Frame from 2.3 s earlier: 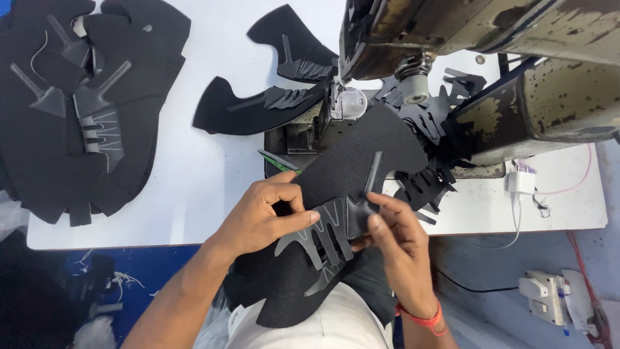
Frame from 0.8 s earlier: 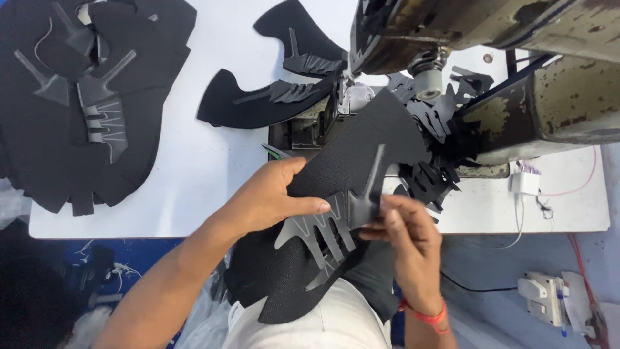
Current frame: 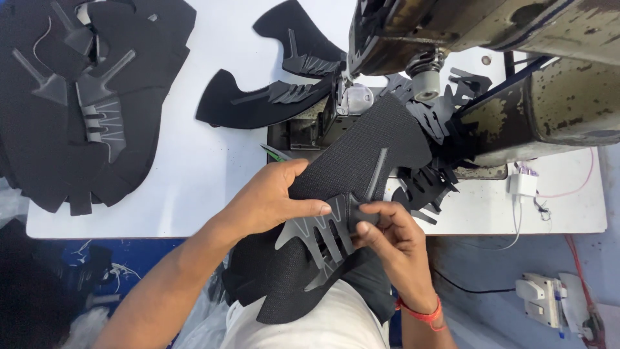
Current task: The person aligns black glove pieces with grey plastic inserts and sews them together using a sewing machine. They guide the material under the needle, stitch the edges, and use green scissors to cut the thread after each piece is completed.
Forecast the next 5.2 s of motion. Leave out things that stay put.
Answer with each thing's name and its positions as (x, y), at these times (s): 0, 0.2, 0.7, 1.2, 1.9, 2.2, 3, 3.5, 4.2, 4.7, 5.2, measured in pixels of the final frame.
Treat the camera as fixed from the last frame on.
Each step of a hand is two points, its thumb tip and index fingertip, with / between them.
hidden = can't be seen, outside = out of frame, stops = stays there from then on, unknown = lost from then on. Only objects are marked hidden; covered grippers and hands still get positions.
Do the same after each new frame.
black mesh fabric piece: (327, 202) (329, 202) (327, 195) (310, 180) (294, 153) (298, 146) (300, 137) stops
grey pronged plastic insert: (315, 231) (315, 231) (310, 226) (303, 189) (303, 145) (312, 133) (310, 128) stops
left hand: (327, 213)/(329, 186) (328, 214)/(330, 189) (325, 208)/(334, 178) (321, 165)/(313, 166) (321, 121)/(315, 119) (329, 108)/(327, 110) (322, 119)/(316, 69) (318, 112)/(318, 67) (331, 113)/(319, 69) (334, 119)/(316, 74) (333, 119)/(316, 75)
right hand: (363, 227)/(363, 211) (352, 233)/(354, 220) (348, 228)/(346, 208) (340, 199)/(340, 178) (337, 159)/(338, 139) (347, 141)/(345, 124) (345, 126)/(340, 103) (347, 113)/(345, 96) (340, 121)/(342, 114) (353, 130)/(351, 112) (345, 130)/(341, 114)

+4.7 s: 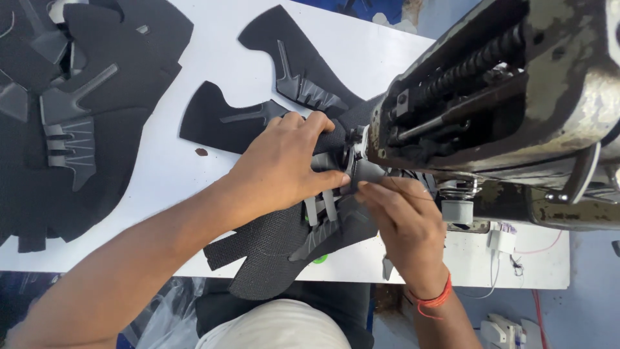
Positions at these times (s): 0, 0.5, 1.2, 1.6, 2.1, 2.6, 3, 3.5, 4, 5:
black mesh fabric piece: (305, 206) (304, 205) (304, 205) (305, 204) (304, 202) (308, 191) (311, 188) (310, 196) (337, 178) (323, 168)
grey pronged plastic insert: (320, 192) (319, 191) (319, 191) (320, 190) (319, 185) (322, 175) (323, 173) (308, 174) (341, 196) (332, 192)
left hand: (342, 184)/(325, 128) (342, 184)/(325, 129) (341, 183)/(323, 131) (341, 188)/(324, 129) (341, 189)/(326, 129) (339, 182)/(321, 113) (339, 180)/(328, 110) (329, 156)/(329, 140) (331, 180)/(324, 169) (330, 174)/(325, 161)
right hand: (363, 200)/(364, 185) (354, 200)/(354, 189) (354, 198)/(346, 186) (360, 199)/(368, 173) (358, 196)/(367, 174) (365, 180)/(371, 160) (365, 177)/(374, 160) (330, 249)/(316, 254) (426, 204)/(470, 180) (382, 192)/(355, 161)

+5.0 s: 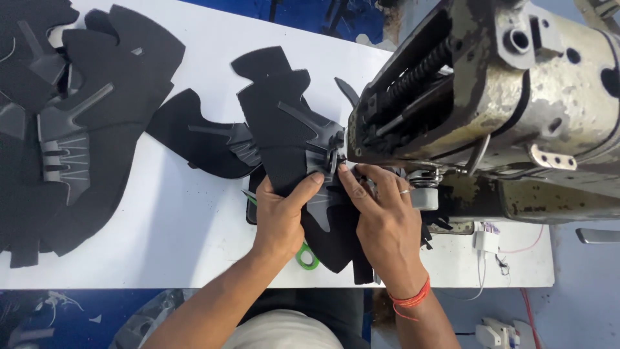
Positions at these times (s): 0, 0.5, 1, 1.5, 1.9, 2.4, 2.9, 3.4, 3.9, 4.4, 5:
black mesh fabric piece: (312, 174) (307, 168) (318, 183) (318, 183) (318, 183) (346, 197) (331, 189) (334, 185) (333, 169) (334, 184) (325, 159)
grey pronged plastic insert: (322, 197) (322, 193) (342, 193) (342, 193) (342, 193) (342, 193) (355, 179) (349, 176) (343, 190) (339, 187) (330, 178)
black fabric piece with grey overlays: (235, 131) (235, 131) (236, 133) (226, 192) (199, 187) (222, 9) hidden hidden hidden hidden hidden
green scissors: (298, 244) (298, 244) (302, 236) (306, 253) (291, 229) (313, 230) stops
left hand: (319, 179)/(314, 167) (319, 176)/(315, 165) (273, 190)/(259, 155) (242, 196)/(209, 119) (197, 188)/(154, 121) (286, 94)/(302, 54) (342, 189)/(315, 138) (331, 167)/(317, 124) (358, 132)/(380, 119) (385, 120)/(392, 106) (324, 212)/(315, 142)
right hand: (367, 194)/(340, 166) (350, 221)/(333, 196) (320, 265)/(320, 250) (300, 289)/(318, 268) (291, 262)/(304, 252) (389, 262)/(396, 239) (397, 182)/(388, 169) (397, 182)/(357, 165) (374, 203)/(357, 174) (380, 195)/(368, 172) (376, 172)/(374, 168)

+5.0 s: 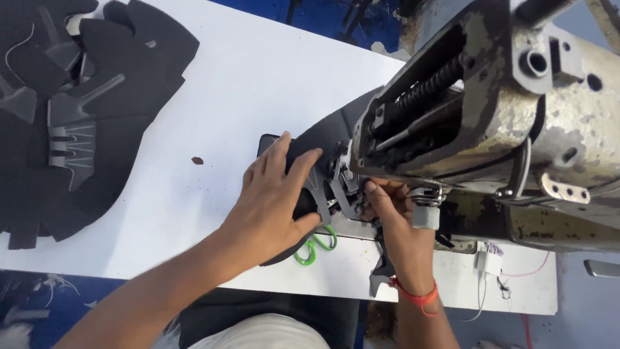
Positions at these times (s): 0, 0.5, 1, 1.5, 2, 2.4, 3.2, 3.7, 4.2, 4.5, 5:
black mesh fabric piece: (325, 170) (314, 174) (311, 173) (315, 172) (311, 180) stops
grey pronged plastic insert: (327, 189) (324, 183) (322, 183) (325, 178) (325, 173) (320, 185) (323, 189) (326, 191) (328, 193) (318, 190) (320, 180)
left hand: (319, 224)/(315, 151) (317, 191)/(316, 152) (312, 195)/(316, 150) (309, 182)/(312, 151) (313, 178)/(311, 155) (325, 177)/(316, 162) (326, 184)/(316, 162) (332, 191)/(311, 156) (333, 190)/(314, 148) (329, 188)/(324, 142) (327, 194)/(333, 145)
right hand: (375, 188)/(374, 182) (346, 199)/(345, 178) (343, 193)/(342, 180) (345, 201)/(339, 185) (342, 194)/(341, 181) (338, 198)/(337, 187) (350, 205)/(339, 190) (361, 200)/(365, 176) (356, 196)/(363, 178) (346, 198)/(352, 181) (348, 195)/(355, 179)

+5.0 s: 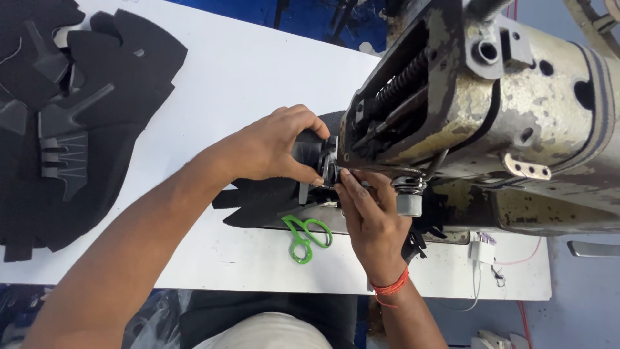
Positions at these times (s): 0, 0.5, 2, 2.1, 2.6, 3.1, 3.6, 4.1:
black mesh fabric piece: (302, 174) (302, 170) (300, 170) (300, 167) (299, 164) (299, 168) (277, 190) (294, 148)
left hand: (318, 188)/(322, 140) (311, 185)/(329, 135) (306, 187)/(310, 179) (307, 186)/(311, 176) (308, 185)/(313, 174) (301, 185)/(301, 170) (311, 201)/(316, 199) (305, 165)/(305, 156)
right hand: (338, 188)/(343, 171) (328, 208)/(333, 194) (357, 198)/(327, 171) (357, 200)/(328, 171) (361, 203)/(348, 174) (412, 201)/(434, 169) (366, 193)/(331, 175) (352, 204)/(330, 178)

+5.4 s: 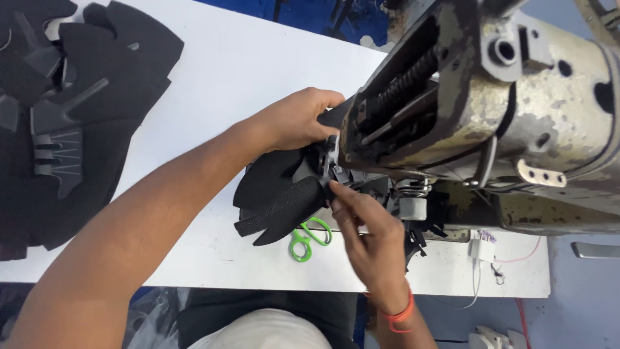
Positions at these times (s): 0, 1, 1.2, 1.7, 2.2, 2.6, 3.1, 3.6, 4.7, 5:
grey pronged plastic insert: (315, 173) (307, 167) (305, 167) (308, 167) (310, 168) (311, 167) (309, 166) (309, 168) (314, 157) (314, 155)
left hand: (339, 137)/(341, 122) (306, 186)/(304, 144) (305, 182)/(301, 148) (297, 182)/(304, 146) (304, 186)/(304, 147) (314, 184)/(303, 151) (315, 184)/(302, 150) (316, 187)/(299, 145) (313, 178)/(328, 126) (313, 179)/(331, 116)
right hand: (336, 206)/(333, 182) (324, 192)/(326, 185) (323, 201)/(316, 184) (326, 191)/(325, 181) (324, 194)/(325, 185) (329, 201)/(321, 183) (345, 203)/(329, 189) (360, 194)/(336, 174) (347, 196)/(338, 173) (300, 247)/(294, 234)

